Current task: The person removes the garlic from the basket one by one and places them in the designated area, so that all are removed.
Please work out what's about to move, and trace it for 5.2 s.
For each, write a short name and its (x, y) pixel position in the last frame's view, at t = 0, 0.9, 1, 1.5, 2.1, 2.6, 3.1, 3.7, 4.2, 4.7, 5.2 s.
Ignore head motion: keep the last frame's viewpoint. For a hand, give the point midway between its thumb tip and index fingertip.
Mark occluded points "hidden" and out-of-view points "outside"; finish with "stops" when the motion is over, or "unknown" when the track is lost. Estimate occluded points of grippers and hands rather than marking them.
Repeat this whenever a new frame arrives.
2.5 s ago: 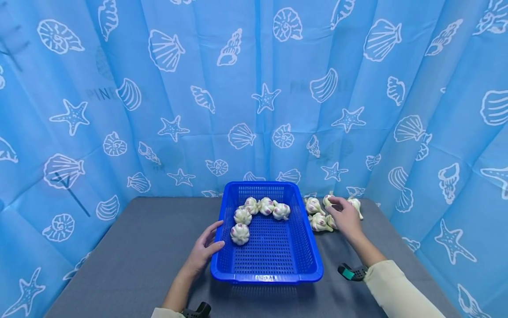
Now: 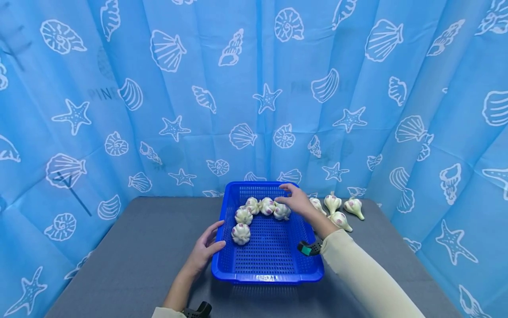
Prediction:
white garlic bulb: (282, 212) (282, 212) (282, 212) (280, 213) (274, 218) (271, 229) (268, 228) (266, 225) (267, 220) (274, 217) (288, 216)
right hand: (282, 193) (277, 199) (277, 201) (276, 206) (273, 216) (272, 230) (267, 228) (264, 223) (265, 218) (274, 215) (290, 212)

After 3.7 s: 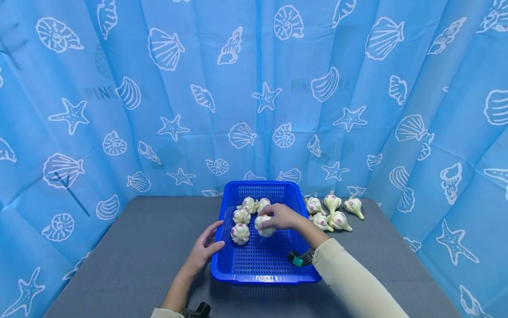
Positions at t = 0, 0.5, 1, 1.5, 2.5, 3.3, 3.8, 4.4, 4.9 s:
white garlic bulb: (265, 225) (266, 220) (273, 218) (288, 216) (320, 217) (337, 216) (345, 212) (356, 214) (359, 217)
right hand: (263, 223) (265, 218) (273, 215) (289, 212) (327, 212) (345, 211) (355, 209) (366, 213) (368, 216)

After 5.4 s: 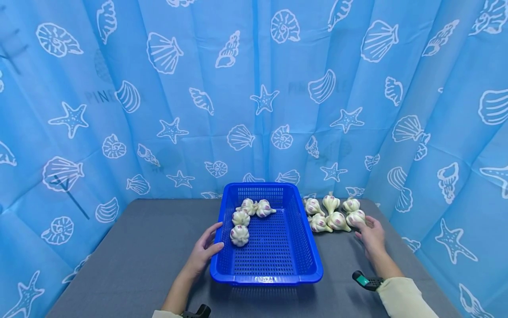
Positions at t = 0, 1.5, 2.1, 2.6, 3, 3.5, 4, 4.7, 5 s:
right hand: (366, 219) (363, 213) (344, 193) (323, 182) (302, 178) (277, 185) (257, 200) (242, 228) (241, 234)

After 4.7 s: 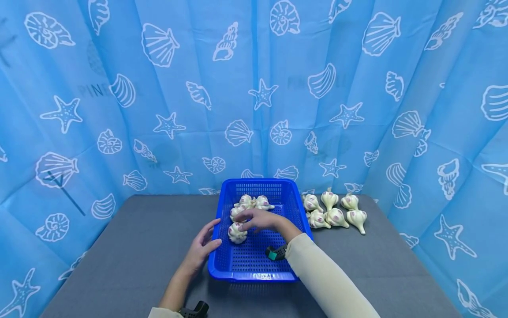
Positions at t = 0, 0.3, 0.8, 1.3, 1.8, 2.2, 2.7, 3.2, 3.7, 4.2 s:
white garlic bulb: (237, 233) (237, 236) (237, 239) (237, 241) (238, 242) (238, 237) (239, 230) (252, 222) (270, 215) (288, 208)
right hand: (241, 225) (239, 231) (239, 236) (238, 240) (238, 241) (238, 237) (240, 225) (253, 217) (273, 209) (294, 202)

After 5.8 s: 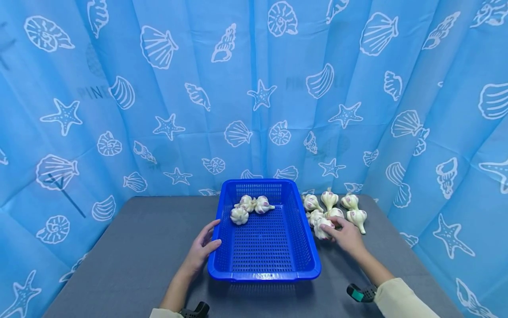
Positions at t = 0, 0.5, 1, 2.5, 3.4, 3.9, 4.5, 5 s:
right hand: (328, 223) (326, 231) (326, 230) (332, 200) (304, 176) (286, 176) (271, 187) (265, 193)

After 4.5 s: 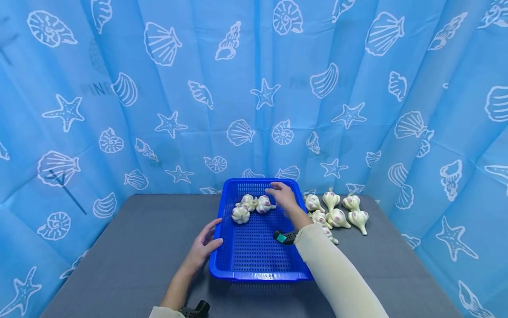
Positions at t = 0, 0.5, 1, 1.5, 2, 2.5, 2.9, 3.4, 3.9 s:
right hand: (273, 186) (266, 192) (263, 200) (263, 208) (263, 209) (263, 209) (264, 210) (263, 202) (269, 196)

